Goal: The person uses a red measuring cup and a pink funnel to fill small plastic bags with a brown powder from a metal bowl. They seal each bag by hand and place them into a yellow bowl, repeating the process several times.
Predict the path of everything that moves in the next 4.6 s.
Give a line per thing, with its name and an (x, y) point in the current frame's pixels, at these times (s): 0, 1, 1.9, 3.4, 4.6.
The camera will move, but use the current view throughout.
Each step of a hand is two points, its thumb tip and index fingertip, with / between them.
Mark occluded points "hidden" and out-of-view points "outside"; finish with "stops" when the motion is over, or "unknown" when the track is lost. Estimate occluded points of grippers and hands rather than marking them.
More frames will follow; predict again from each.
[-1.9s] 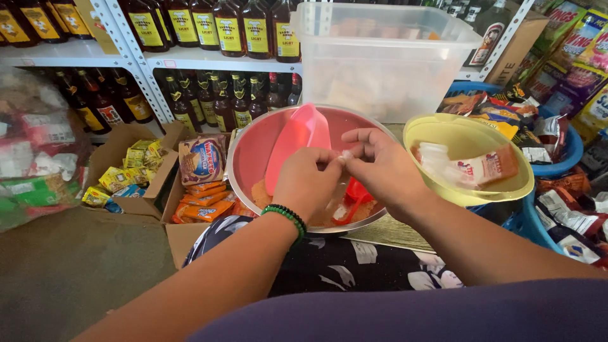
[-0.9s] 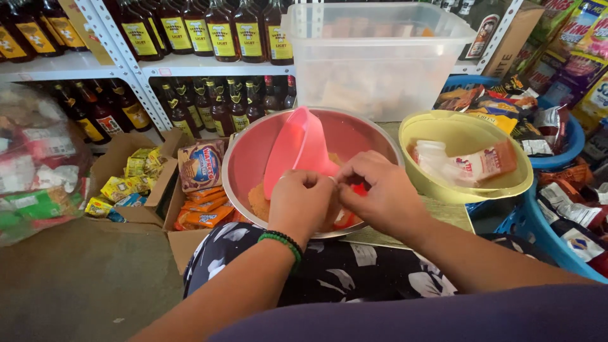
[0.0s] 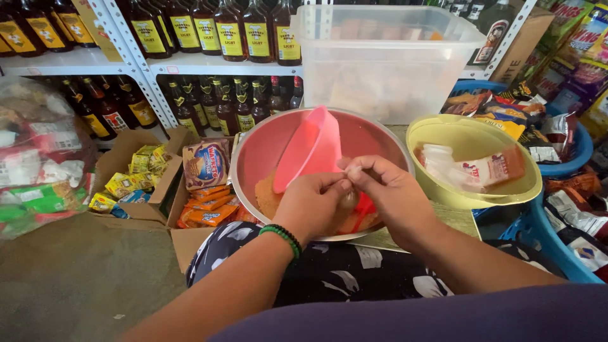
small knotted plastic bag of brown powder: (348, 198) (346, 150) hidden hidden hidden
narrow clear plastic bag: hidden hidden hidden (414, 179) (369, 227)
left hand: (348, 184)/(354, 185) (309, 114)/(319, 109) (374, 239)/(374, 230) (368, 155)/(368, 154) (321, 136)/(327, 156)
right hand: (355, 171)/(346, 172) (356, 165)/(344, 149) (413, 150)/(411, 161) (406, 157)/(399, 163) (331, 171)/(327, 172)

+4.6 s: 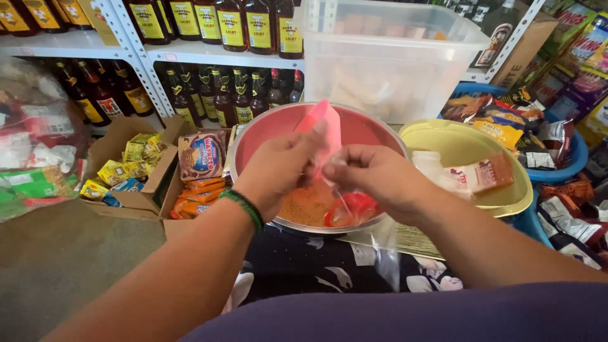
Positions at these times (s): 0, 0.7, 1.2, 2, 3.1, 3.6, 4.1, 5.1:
narrow clear plastic bag: (366, 223) (278, 181) (289, 182) (282, 190) (241, 195) hidden hidden hidden
pink plastic funnel: (320, 133) (320, 147) (352, 118) (372, 87) (257, 90) (311, 34) (299, 41) (291, 43)
red measuring cup: (355, 206) (355, 206) (355, 206) (355, 206) (348, 182) (339, 185) (337, 178) (321, 171)
large metal bowl: (319, 167) (319, 167) (319, 167) (319, 167) (319, 167) (307, 156) stops
left hand: (321, 130)/(326, 151) (289, 138)/(296, 155) (295, 143)/(307, 164) (292, 144)/(312, 167) (266, 139)/(253, 158) (292, 95)/(266, 74) (279, 99)/(251, 70) (275, 110)/(248, 74)
right hand: (330, 166)/(326, 167) (333, 162)/(332, 145) (399, 112)/(399, 115) (435, 94)/(421, 112) (342, 200)/(354, 199) (360, 190)/(355, 179) (365, 173)/(357, 173) (361, 159)/(356, 156)

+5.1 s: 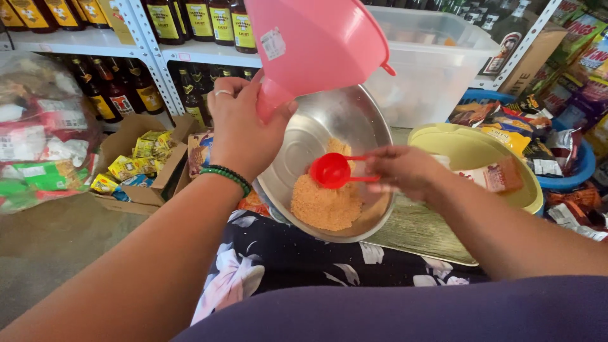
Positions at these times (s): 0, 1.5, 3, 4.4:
narrow clear plastic bag: hidden (275, 196) hidden (284, 144)
pink plastic funnel: (312, 43) (297, 30) (271, 50) (284, 13)
red measuring cup: (333, 171) (300, 178) (375, 115) (351, 168)
left hand: (292, 108)/(266, 72) (294, 93)/(275, 82) (290, 117)/(268, 104) (301, 73)/(291, 78)
right hand: (372, 162)/(367, 158) (313, 173)/(309, 170) (420, 114)/(405, 112) (373, 186)/(363, 172)

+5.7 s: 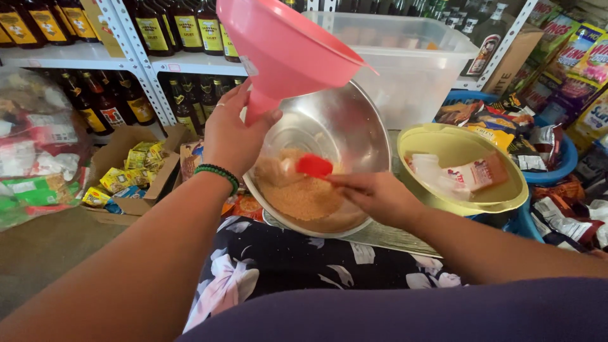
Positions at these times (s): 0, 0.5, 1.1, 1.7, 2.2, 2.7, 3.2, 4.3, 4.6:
narrow clear plastic bag: (271, 166) (274, 175) (275, 186) (264, 197) (267, 185) (294, 157) (294, 152) (282, 167) (280, 162)
pink plastic funnel: (285, 52) (282, 46) (286, 50) (226, 94) (249, 60) (309, 12) (306, 3) (264, 66) (273, 22)
red measuring cup: (314, 167) (337, 180) (289, 188) (321, 179) (369, 46) (363, 90) (357, 129) (350, 177) (361, 161)
large metal bowl: (318, 158) (316, 156) (324, 158) (321, 172) (321, 172) (321, 172) (321, 172) (321, 172) (330, 159)
left hand: (277, 114)/(252, 77) (277, 110)/(254, 75) (283, 114)/(258, 85) (248, 150)/(243, 171) (264, 129)/(249, 118) (308, 90)/(300, 84) (311, 91)/(304, 79) (286, 117)/(277, 117) (284, 98)/(265, 91)
right hand: (344, 189)/(333, 174) (358, 196)/(347, 191) (331, 185)/(320, 189) (371, 167)/(358, 173) (428, 48)/(414, 48) outside (382, 139)/(379, 129) (369, 181)/(358, 172) (380, 177)/(363, 170)

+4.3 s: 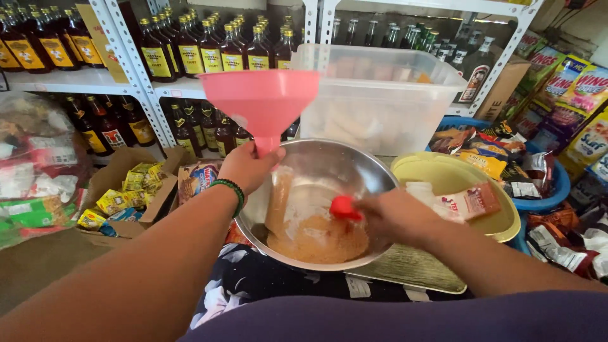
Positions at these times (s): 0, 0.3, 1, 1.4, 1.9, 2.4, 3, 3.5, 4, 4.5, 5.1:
narrow clear plastic bag: (278, 198) (276, 193) (290, 191) (285, 189) (277, 211) (283, 204) (285, 198) (296, 200) (278, 205) stops
pink plastic funnel: (262, 105) (271, 68) (293, 53) (264, 73) (260, 101) (274, 81) (262, 70) (284, 68) (274, 80) (275, 87) (319, 85)
red measuring cup: (345, 208) (355, 193) (333, 227) (299, 223) (357, 57) (324, 39) (375, 60) (334, 191) (377, 79) (372, 58) (329, 231)
large metal bowl: (316, 204) (322, 193) (321, 186) (324, 192) (301, 200) stops
left hand: (283, 151)/(275, 150) (280, 134)/(263, 128) (297, 119)/(276, 105) (281, 132)/(261, 126) (272, 160)/(254, 150) (287, 145)/(270, 133) (290, 134)/(289, 133) (301, 133)/(302, 140) (285, 146)/(278, 135) (288, 150)/(284, 135) (293, 168)/(288, 153)
right hand: (363, 212)/(352, 203) (373, 208)/(357, 201) (353, 252)/(344, 236) (351, 219)/(337, 220) (412, 72)/(397, 59) (396, 44)/(386, 24) (434, 70)/(425, 66) (368, 184)/(360, 179) (429, 85)/(421, 76) (423, 88)/(412, 86) (355, 116)/(374, 89)

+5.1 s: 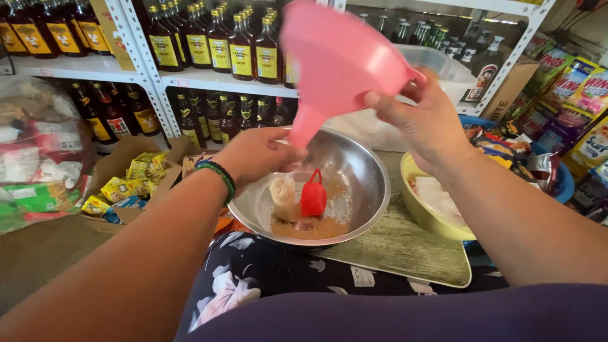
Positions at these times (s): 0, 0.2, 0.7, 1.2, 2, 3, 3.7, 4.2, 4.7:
narrow clear plastic bag: (284, 193) (276, 190) (328, 178) (352, 190) (335, 167) (312, 200) (374, 163) (374, 146) (341, 177)
pink plastic funnel: (337, 65) (345, 93) (289, 190) stops
left hand: (303, 153)/(297, 138) (288, 132)/(292, 136) (327, 97)/(337, 100) (355, 132)/(367, 149) (302, 118)/(309, 116) (345, 166)/(351, 178) (380, 131)/(410, 93) (380, 71)/(393, 59) (336, 133)/(344, 136)
right hand: (369, 101)/(387, 75) (369, 133)/(383, 129) (328, 115)/(311, 116) (364, 93)/(334, 111) (369, 174)/(339, 186) (361, 173)/(338, 129) (406, 111)/(387, 124) (409, 100)/(390, 107) (356, 136)/(355, 135)

